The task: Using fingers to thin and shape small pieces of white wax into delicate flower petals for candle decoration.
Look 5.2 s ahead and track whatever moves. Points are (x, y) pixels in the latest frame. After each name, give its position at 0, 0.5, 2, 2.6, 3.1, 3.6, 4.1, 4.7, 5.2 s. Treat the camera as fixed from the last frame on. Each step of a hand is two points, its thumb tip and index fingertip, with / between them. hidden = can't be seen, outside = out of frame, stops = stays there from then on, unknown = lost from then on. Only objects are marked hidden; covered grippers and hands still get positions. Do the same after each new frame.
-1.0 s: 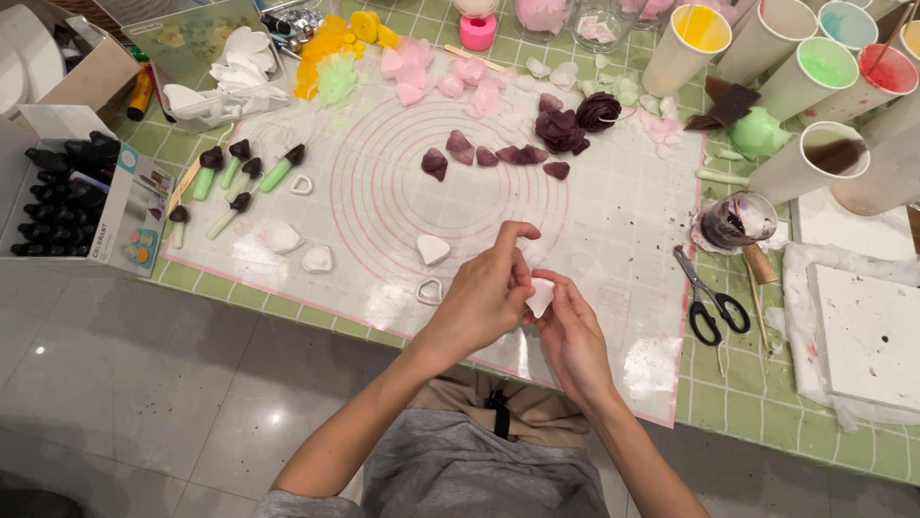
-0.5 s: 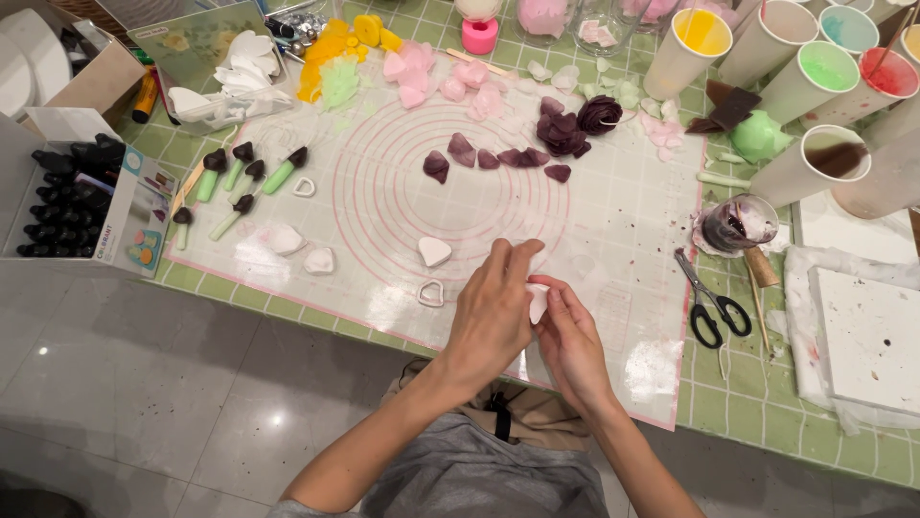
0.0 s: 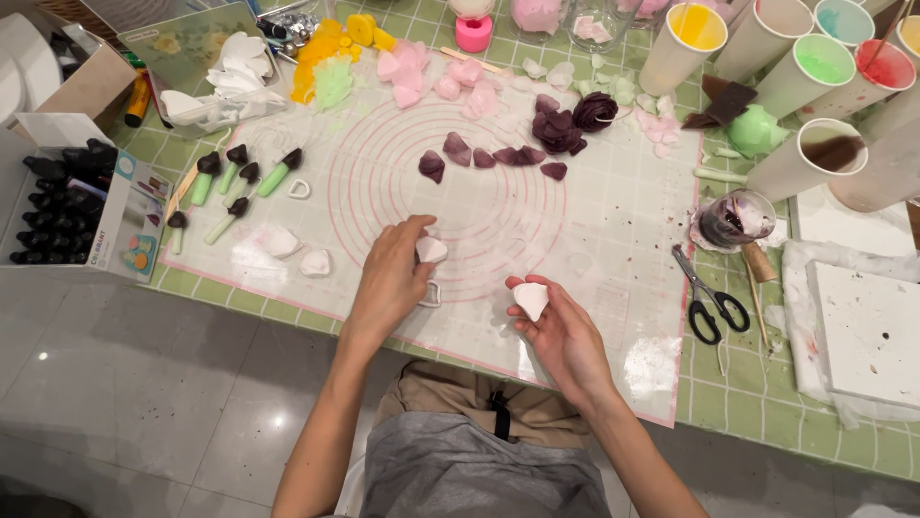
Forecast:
white petal mold, flat-backed top half: (431, 250) (544, 298) (542, 297) (532, 287) (439, 251) (436, 242) stops
white petal mold, cupped bottom half: (530, 299) hidden hidden (537, 296) (549, 293) (566, 300) (558, 291) (633, 296) (623, 307)
white petal-shaped outline cutter: (431, 295) (431, 295) (431, 295) (431, 295) (431, 295) (431, 295) (431, 295) (431, 295) (497, 293)
thin white wax petal: hidden hidden hidden hidden (549, 290) (555, 296) (527, 290) (279, 241) (279, 241)
left hand: (432, 268)/(431, 217) (550, 327)/(533, 254) (531, 294)/(544, 287) (523, 271)/(518, 256) (430, 236)/(428, 236) (549, 301)/(554, 281) (523, 277)/(519, 267) (424, 259)/(417, 248) (510, 319)/(510, 276)
right hand: (556, 287)/(524, 278) (565, 293)/(536, 273) (540, 301)/(540, 287) (553, 288)/(529, 262) (568, 290)/(539, 269) (587, 290)/(560, 286) (579, 286)/(558, 272) (656, 278)/(634, 283) (592, 298)/(594, 280)

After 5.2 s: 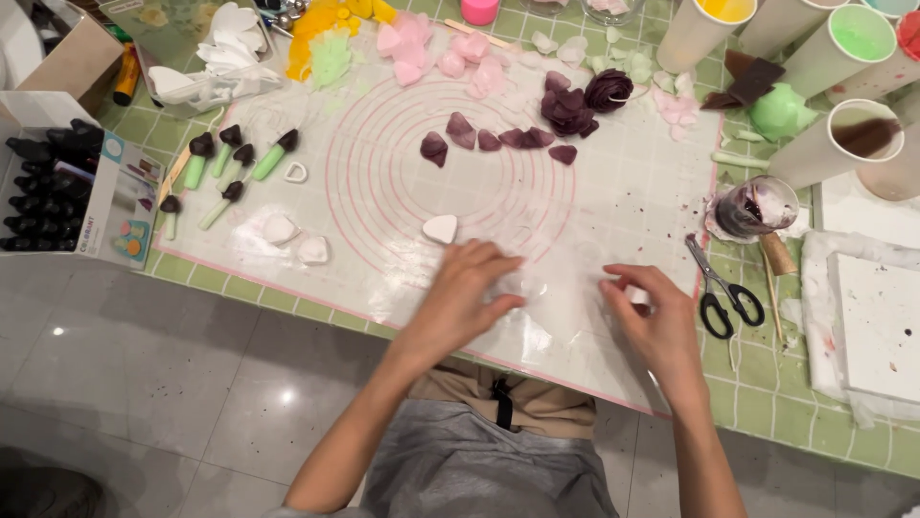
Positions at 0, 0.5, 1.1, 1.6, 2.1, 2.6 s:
white petal mold, cupped bottom half: (637, 296) (619, 296) (612, 289) (615, 288) (619, 299) (616, 300)
white petal-shaped outline cutter: (503, 282) (573, 280) (575, 269) (576, 266) (579, 274) (581, 278)
left hand: (520, 308)/(520, 263) (569, 294)/(575, 262) (572, 293)/(567, 265) (573, 286)/(571, 260) (569, 290)/(575, 265) (560, 291)/(585, 264)
right hand: (605, 287)/(608, 268) (584, 296)/(586, 269) (578, 291)/(578, 278) (583, 289)/(580, 275) (581, 308)/(590, 267) (578, 310)/(588, 275)

